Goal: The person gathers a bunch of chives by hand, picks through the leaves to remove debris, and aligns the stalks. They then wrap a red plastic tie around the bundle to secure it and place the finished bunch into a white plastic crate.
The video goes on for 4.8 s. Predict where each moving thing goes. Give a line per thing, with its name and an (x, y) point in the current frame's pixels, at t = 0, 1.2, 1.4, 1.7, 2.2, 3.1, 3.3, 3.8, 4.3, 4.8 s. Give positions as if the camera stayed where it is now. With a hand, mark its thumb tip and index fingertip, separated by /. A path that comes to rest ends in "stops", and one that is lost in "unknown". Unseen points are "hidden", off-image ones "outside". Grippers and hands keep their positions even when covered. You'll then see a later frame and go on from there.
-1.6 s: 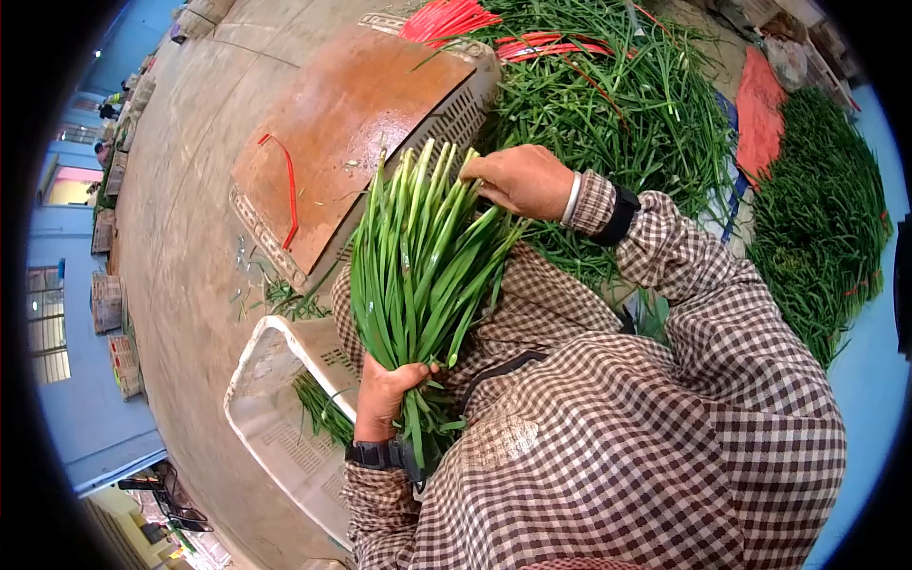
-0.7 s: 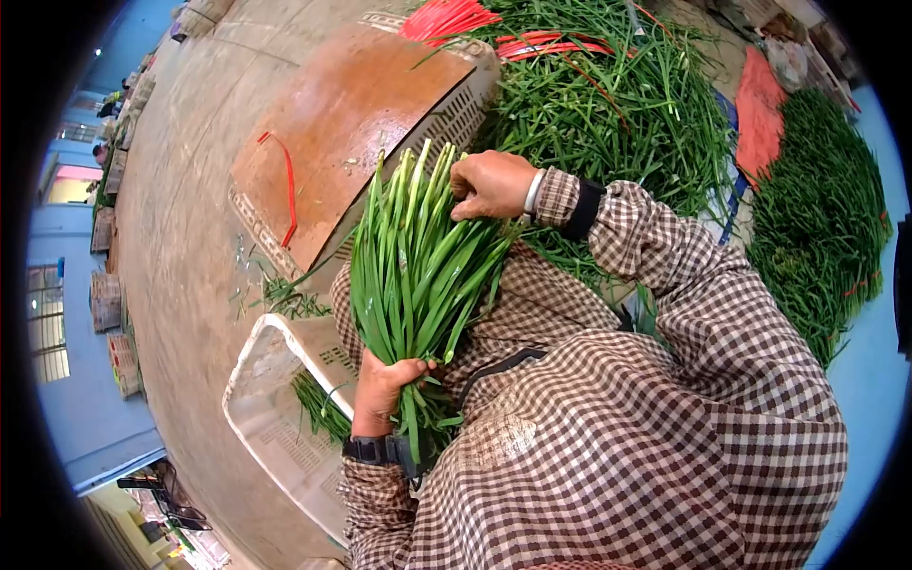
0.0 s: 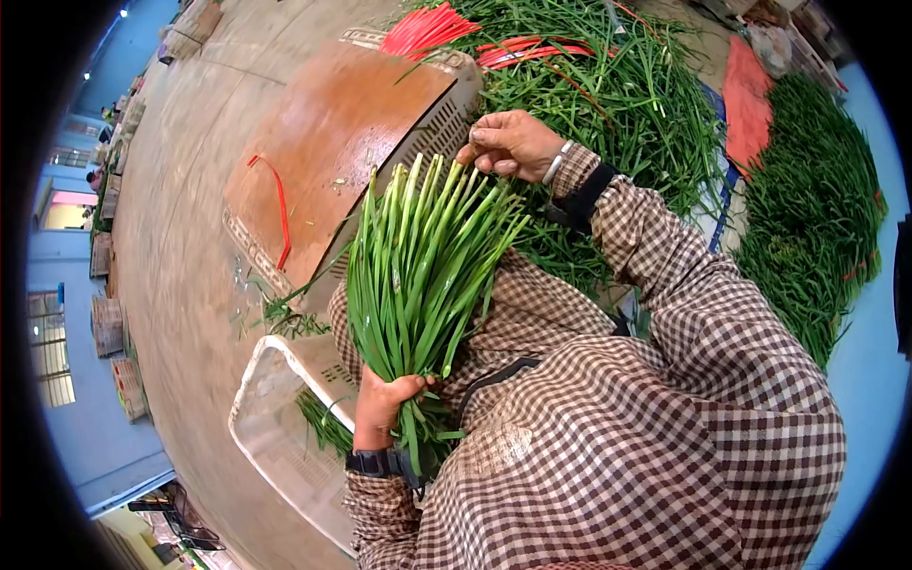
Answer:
bunch of green chives: (416, 278) (418, 272) (417, 272) (413, 274) (373, 263) (398, 264) stops
left hand: (417, 374)/(419, 349) (413, 373)/(413, 345) (415, 373)/(412, 338) (416, 371)/(414, 343) (382, 369)/(379, 344) (363, 343)/(336, 294) (362, 353)/(342, 299) (363, 344)/(343, 294) stops
right hand: (475, 129)/(473, 139) (470, 177)/(465, 180) (495, 130)/(489, 135) (543, 128)/(543, 133) (399, 147)/(418, 142) (477, 200)/(482, 200) (480, 202)/(483, 209) (519, 171)/(522, 167) (479, 205)/(474, 205) (531, 160)/(526, 171)

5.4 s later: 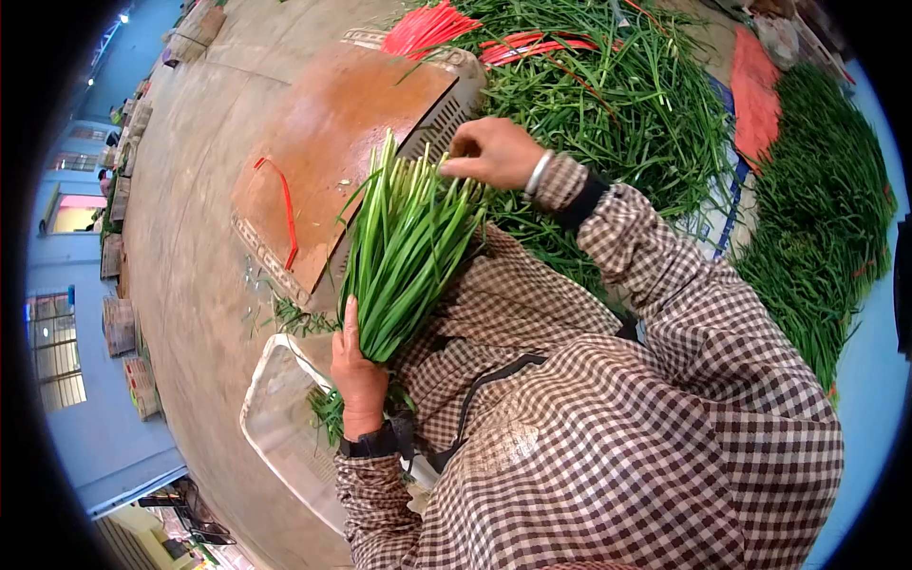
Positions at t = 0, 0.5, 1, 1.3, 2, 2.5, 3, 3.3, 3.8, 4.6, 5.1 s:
bunch of green chives: (402, 256) (402, 260) (405, 257) (404, 261) (406, 261) (408, 262) (409, 264) (404, 263) (401, 262) (406, 279) (412, 275)
right hand: (444, 166)/(462, 154) (454, 156)/(461, 154) (460, 187)/(459, 174) (498, 114)/(510, 115) (513, 112)/(526, 111) (497, 180)/(495, 185) (564, 131)/(571, 125) (465, 200)/(484, 189) (473, 179)/(468, 167) (530, 278)/(523, 271) (566, 207)/(564, 205)

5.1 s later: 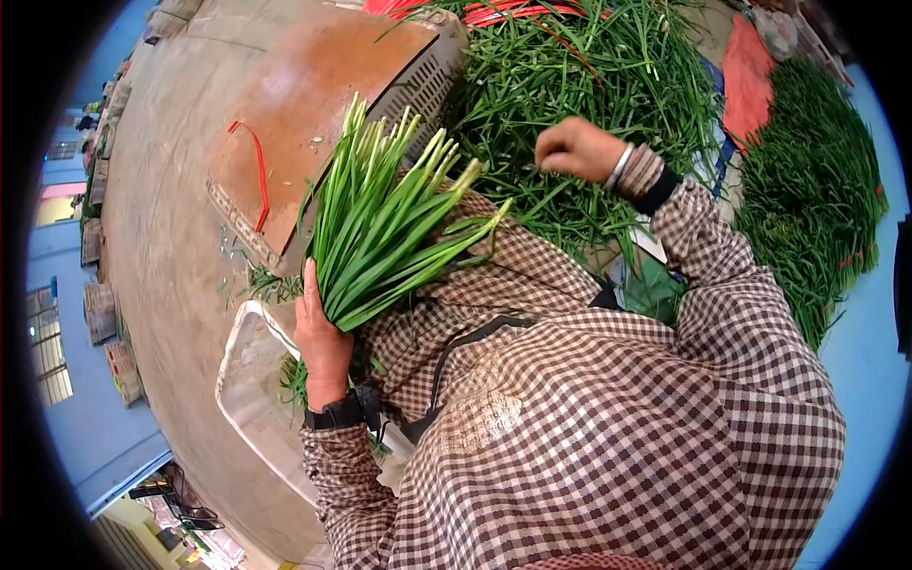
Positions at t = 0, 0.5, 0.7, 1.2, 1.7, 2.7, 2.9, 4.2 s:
bunch of green chives: (382, 231) (380, 231) (380, 230) (380, 226) (380, 229) (374, 249) (369, 260) (371, 263)
left hand: (344, 301)/(308, 257) (343, 300)/(307, 255) (342, 300)/(307, 254) (337, 302)/(308, 252) (335, 311)/(309, 255) (331, 313)/(314, 270) (329, 313)/(310, 272) (316, 316)/(319, 272)
right hand: (545, 163)/(543, 161) (477, 217)/(484, 208) (488, 194)/(485, 179) (496, 231)/(482, 215) (581, 156)/(574, 148) (437, 198)/(411, 188) (487, 241)/(456, 227) (445, 228)/(424, 209)

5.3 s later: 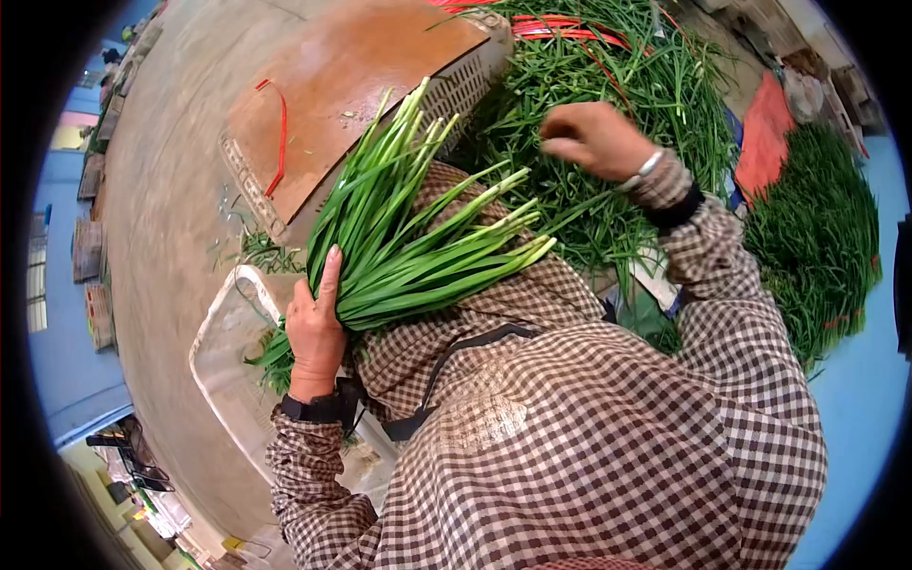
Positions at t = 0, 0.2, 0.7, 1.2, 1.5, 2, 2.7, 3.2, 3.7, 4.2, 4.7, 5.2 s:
right hand: (547, 146)/(550, 129) (492, 183)/(486, 169) (540, 135)/(542, 138) (507, 195)/(504, 194) (527, 161)/(525, 148) (538, 156)/(535, 155) (635, 118)/(629, 130) (447, 176)/(435, 155) (499, 174)/(487, 177) (446, 135)/(419, 103) (440, 183)/(416, 154) (505, 262)/(480, 251)

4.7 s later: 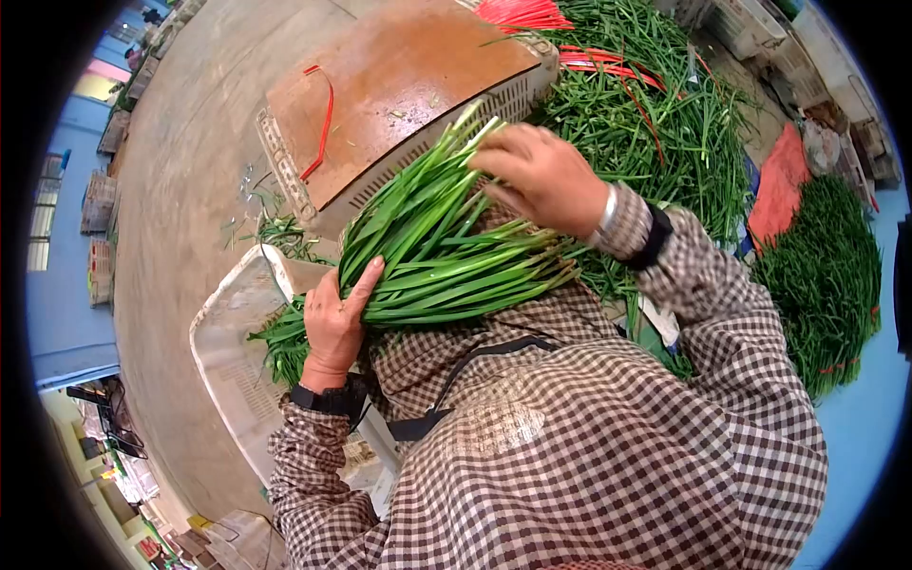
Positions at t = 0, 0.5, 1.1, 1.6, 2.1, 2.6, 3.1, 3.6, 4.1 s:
bunch of green chives: (432, 249) (434, 252) (419, 261) (419, 257) (420, 260) (429, 264) (437, 264) (434, 269) (422, 272)
left hand: (352, 290)/(377, 256) (358, 296)/(364, 254) (354, 289)/(351, 249) (344, 288)/(349, 253) (346, 292)/(354, 255) (351, 293)/(363, 258) (354, 295)/(373, 265) (352, 295)/(363, 264) (349, 296)/(364, 267)
right hand: (490, 195)/(474, 163) (540, 277)/(519, 264) (535, 284)/(528, 270) (528, 253)/(522, 239) (511, 295)/(501, 284) (547, 245)/(541, 240) (659, 143)/(659, 129) (535, 289)/(510, 274) (518, 274)/(516, 265)

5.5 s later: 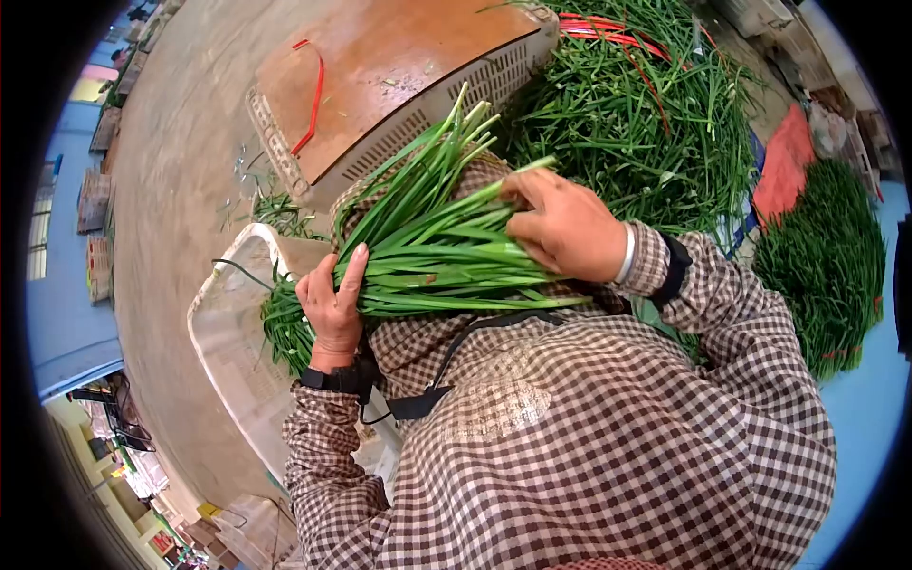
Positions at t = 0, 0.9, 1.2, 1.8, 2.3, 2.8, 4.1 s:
left hand: (349, 274)/(362, 244) (349, 273)/(364, 243) (352, 272)/(366, 242) (346, 275)/(339, 236) (347, 270)/(360, 235) stops
right hand: (523, 239)/(520, 227) (573, 194)/(571, 193) (623, 125)/(616, 112) (528, 191)/(520, 186) (486, 170)/(476, 158) (429, 160)/(430, 155) (629, 142)/(602, 120)

